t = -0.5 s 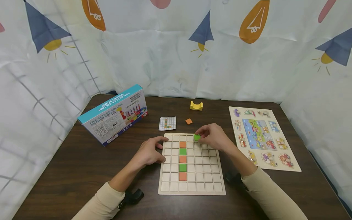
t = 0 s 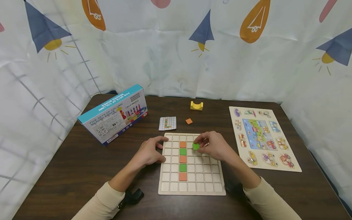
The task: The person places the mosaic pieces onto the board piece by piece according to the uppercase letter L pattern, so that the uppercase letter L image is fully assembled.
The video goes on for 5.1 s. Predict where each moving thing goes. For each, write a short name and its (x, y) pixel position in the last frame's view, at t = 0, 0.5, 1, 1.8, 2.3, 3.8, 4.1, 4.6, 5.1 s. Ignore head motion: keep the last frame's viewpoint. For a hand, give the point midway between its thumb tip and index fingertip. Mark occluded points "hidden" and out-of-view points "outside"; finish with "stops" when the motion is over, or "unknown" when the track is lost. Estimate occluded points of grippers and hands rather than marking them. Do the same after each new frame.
green square mosaic tile: (196, 147) (196, 156) (195, 164) (192, 177) stops
right hand: (191, 149) (191, 159) (190, 167) (189, 180) (188, 181) (188, 130) (187, 124) (184, 122) (183, 122)

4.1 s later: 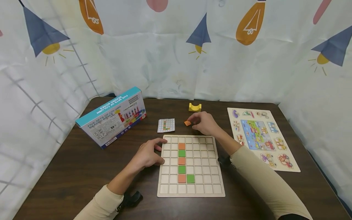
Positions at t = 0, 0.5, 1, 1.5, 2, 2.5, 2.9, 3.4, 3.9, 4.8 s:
orange square mosaic tile: (188, 123) (187, 123) (187, 124) (189, 123) (190, 124) (194, 126) (196, 132) (197, 142) (199, 156) (200, 174)
right hand: (186, 125) (183, 124) (182, 124) (183, 124) (185, 124) (188, 127) (191, 133) (192, 144) (195, 158) (197, 177)

